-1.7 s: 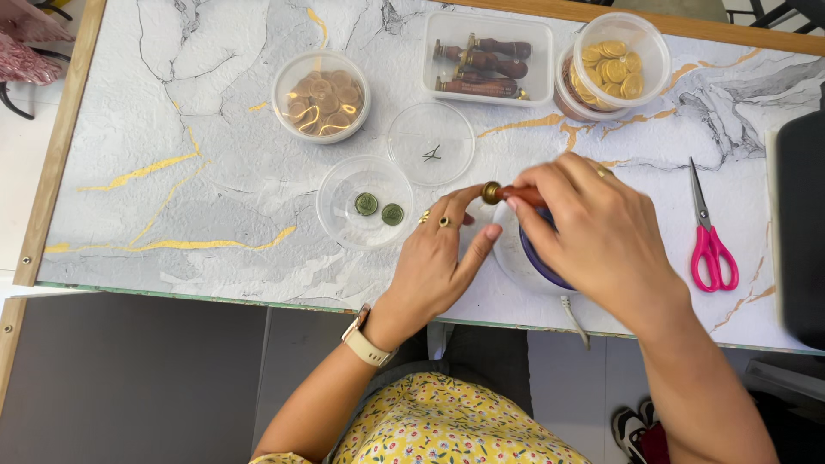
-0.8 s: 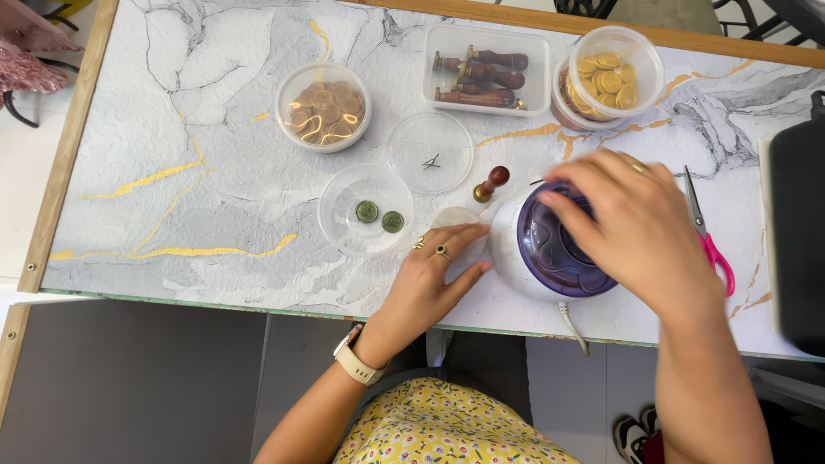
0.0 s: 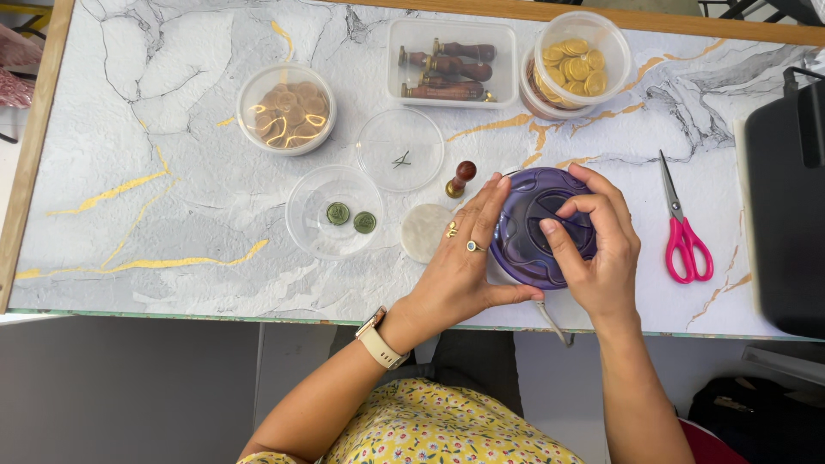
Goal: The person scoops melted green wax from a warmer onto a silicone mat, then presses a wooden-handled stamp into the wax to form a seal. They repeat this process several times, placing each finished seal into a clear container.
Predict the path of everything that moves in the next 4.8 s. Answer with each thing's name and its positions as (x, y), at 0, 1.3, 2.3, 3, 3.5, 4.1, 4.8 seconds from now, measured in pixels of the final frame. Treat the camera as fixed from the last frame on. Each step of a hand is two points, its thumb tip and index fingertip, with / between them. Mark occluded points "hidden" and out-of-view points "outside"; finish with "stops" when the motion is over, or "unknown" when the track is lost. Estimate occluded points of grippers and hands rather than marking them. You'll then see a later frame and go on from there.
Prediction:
purple warmer lid: (548, 228) (607, 169) (601, 168) stops
round white silicone mat: (427, 232) (427, 232) (433, 237) (444, 267) (504, 318) (513, 329) (511, 320)
small metal spoon: hidden (573, 214) (568, 227) (565, 260) (562, 241) (567, 240) (576, 256)
left hand: (543, 298)/(505, 185) (536, 298)/(507, 195) (446, 260)/(431, 205) (461, 297)/(427, 250) (511, 357)/(491, 309) (517, 367)/(497, 321) (515, 357)/(492, 311)
right hand: (552, 219)/(561, 215) (618, 157)/(612, 146) (576, 209)/(585, 204) (572, 257)/(563, 252) (581, 243)/(570, 243) (584, 227)/(571, 239) (584, 267)/(574, 254)

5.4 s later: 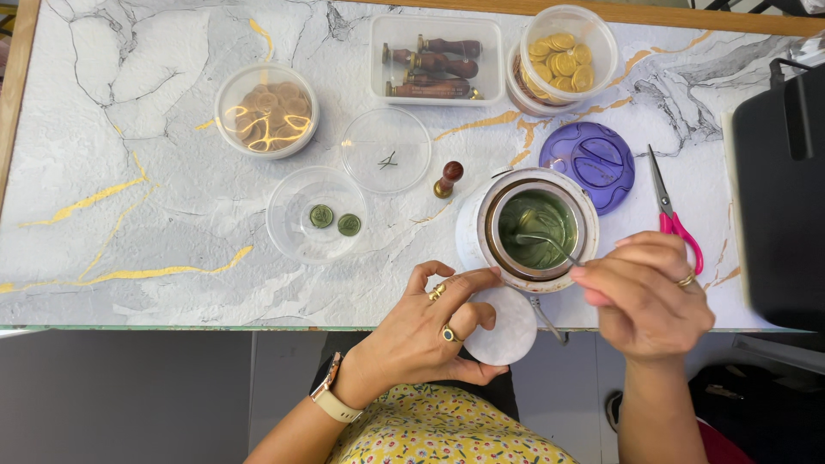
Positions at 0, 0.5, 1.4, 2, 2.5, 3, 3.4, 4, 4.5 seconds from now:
round white silicone mat: (500, 325) (501, 327) (474, 238) (466, 228) (466, 234) (469, 231) (475, 225) (505, 233) (507, 234)
small metal spoon: (557, 247) (559, 240) (612, 217) (592, 221) (585, 226) (588, 218) (589, 221) (576, 230) (568, 240)
left hand: (508, 364)/(478, 318) (511, 366)/(479, 318) (488, 275)/(456, 231) (485, 265)/(454, 225) (484, 271)/(450, 232) (487, 269)/(454, 228) (493, 264)/(460, 220) (525, 273)/(493, 220) (523, 276)/(491, 222)
right hand: (600, 281)/(581, 264) (598, 224)/(582, 233) (666, 208)/(643, 208) (644, 206)/(620, 210) (625, 212)/(606, 218) (627, 204)/(608, 210) (629, 209)/(610, 214) (627, 230)/(614, 234) (621, 246)/(601, 243)

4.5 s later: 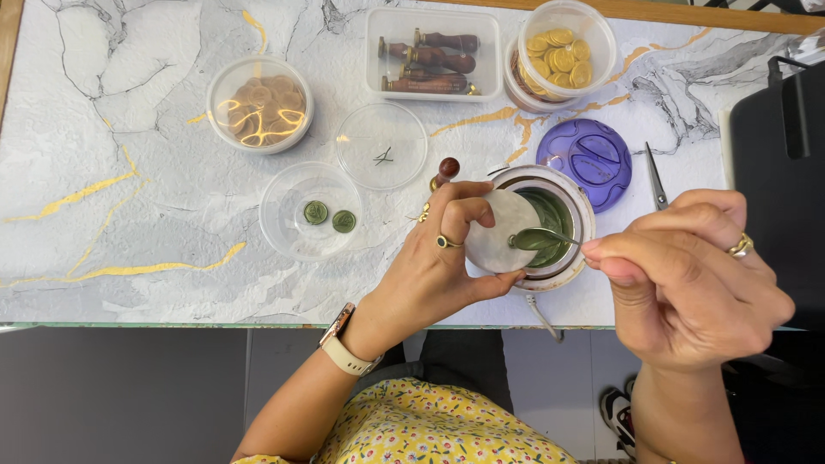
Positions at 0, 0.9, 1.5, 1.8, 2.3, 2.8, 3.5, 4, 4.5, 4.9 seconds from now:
round white silicone mat: (503, 232) (505, 240) (503, 242) (510, 249) (509, 250) (508, 250) (508, 259) stops
small metal spoon: (565, 240) (548, 240) (574, 251) (578, 241) (558, 242) (558, 258) (587, 264) (571, 249) (555, 260) (559, 280)
left hand: (519, 275)/(487, 220) (523, 285)/(487, 230) (523, 288)/(483, 233) (524, 292)/(490, 242) (526, 295)/(490, 243) (526, 295)/(488, 244) (524, 305)/(488, 254) stops
right hand: (618, 246)/(598, 243) (590, 236)/(578, 236) (622, 250)/(611, 254) (627, 234)/(614, 240) (595, 230)/(582, 235) (603, 265)/(590, 257) (637, 266)/(626, 261) (617, 242)/(604, 240) (593, 257)/(586, 254) (607, 289)/(597, 282)

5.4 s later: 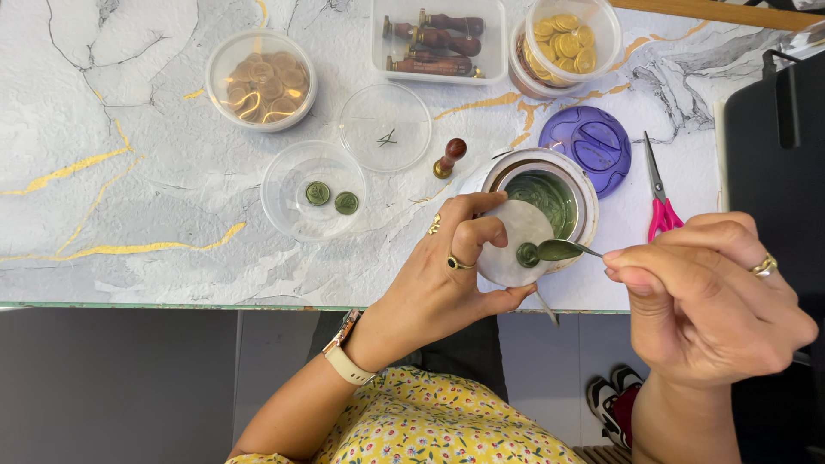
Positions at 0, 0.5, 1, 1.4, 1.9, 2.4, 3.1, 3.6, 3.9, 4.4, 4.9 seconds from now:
purple warmer lid: (585, 150) (585, 150) (585, 150) (585, 150) (585, 150) (585, 150) (585, 150) (585, 150) (578, 145) (613, 163) (536, 209)
round white silicone mat: (514, 242) (512, 243) (513, 243) (515, 245) (515, 245) (515, 244) (514, 244) (450, 231) (425, 225) (417, 213) (410, 211)
small metal spoon: (586, 251) (568, 247) (583, 261) (578, 250) (577, 262) (582, 251) (599, 236) (556, 199) (557, 193) (557, 193) hidden
left hand: (530, 287)/(495, 238) (529, 288)/(494, 239) (529, 288)/(494, 239) (530, 290)/(496, 243) (529, 289)/(494, 241) (529, 288)/(495, 241) (526, 290)/(494, 242) (468, 274)/(417, 236) (440, 260)/(399, 230) (432, 245)/(403, 222) (509, 276)/(479, 219)
right hand: (634, 260)/(622, 253) (605, 268)/(595, 253) (627, 281)/(620, 268) (617, 269)/(611, 256) (626, 285)/(614, 280) (631, 274)/(622, 261) (641, 252)/(629, 243) (570, 171)/(588, 145) (592, 153)/(596, 122) (642, 145)/(646, 128) (551, 201)/(534, 186)

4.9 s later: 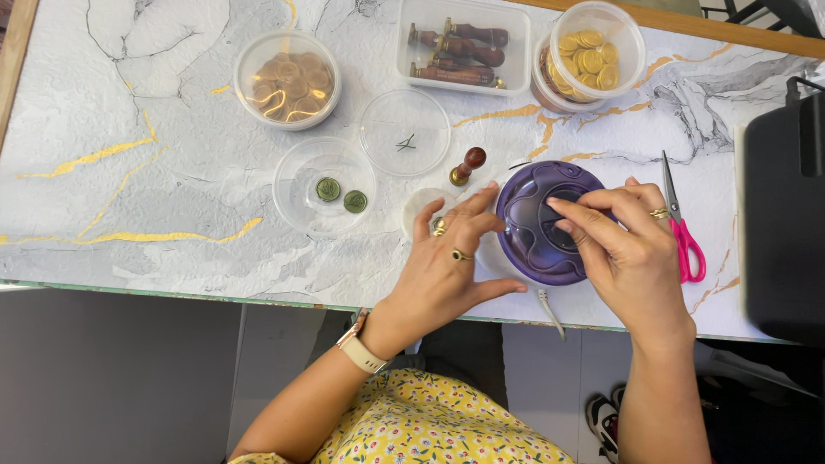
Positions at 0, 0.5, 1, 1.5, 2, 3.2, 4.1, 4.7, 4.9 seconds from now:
wooden-handled brass seal stamp: (468, 166) (468, 166) (468, 166) (455, 203) (449, 224) stops
purple warmer lid: (556, 223) (556, 215) (519, 223) stops
left hand: (523, 288)/(496, 229) (528, 280)/(508, 227) (469, 285)/(432, 221) (446, 258)/(418, 198) (447, 256)/(411, 192) stops
right hand: (569, 216)/(553, 200) (507, 249)/(558, 198) (496, 194)/(536, 147) (468, 193)/(471, 188) (449, 226)/(453, 216) (447, 224)/(451, 213) stops

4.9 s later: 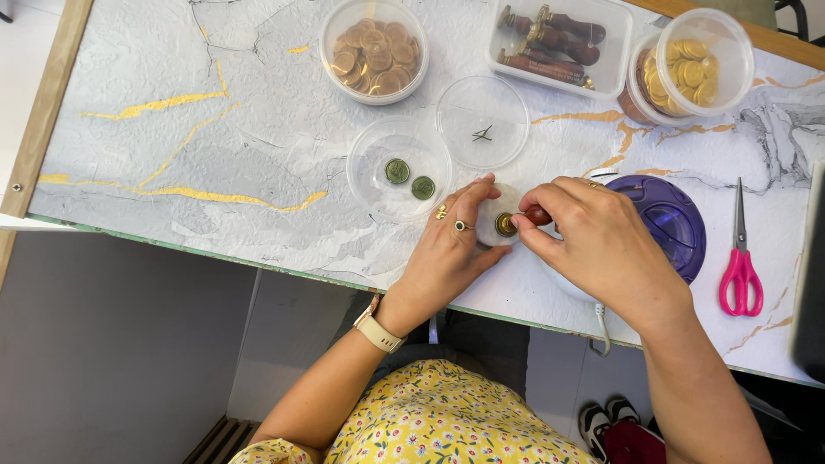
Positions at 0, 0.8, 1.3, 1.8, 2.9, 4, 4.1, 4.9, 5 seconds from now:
wooden-handled brass seal stamp: (523, 220) (543, 204) (543, 204) (574, 183) (569, 184) (563, 192) stops
purple warmer lid: (655, 228) (653, 235) (720, 212) (734, 209) stops
round white silicone mat: (498, 215) (508, 211) (533, 193) (543, 187) (539, 185) (534, 191) stops
white wax warmer pot: (593, 251) (609, 241) (665, 221) (696, 216) stops
left hand: (507, 250)/(491, 178) (509, 247)/(511, 189) (521, 230)/(535, 169) (540, 227)/(551, 163) (539, 229)/(540, 159) (531, 231)/(532, 175) stops
right hand: (519, 220)/(527, 212) (527, 272)/(573, 161) (576, 247)/(631, 140) (569, 186)/(593, 151) (570, 187)/(590, 158) (562, 194)/(574, 171) stops

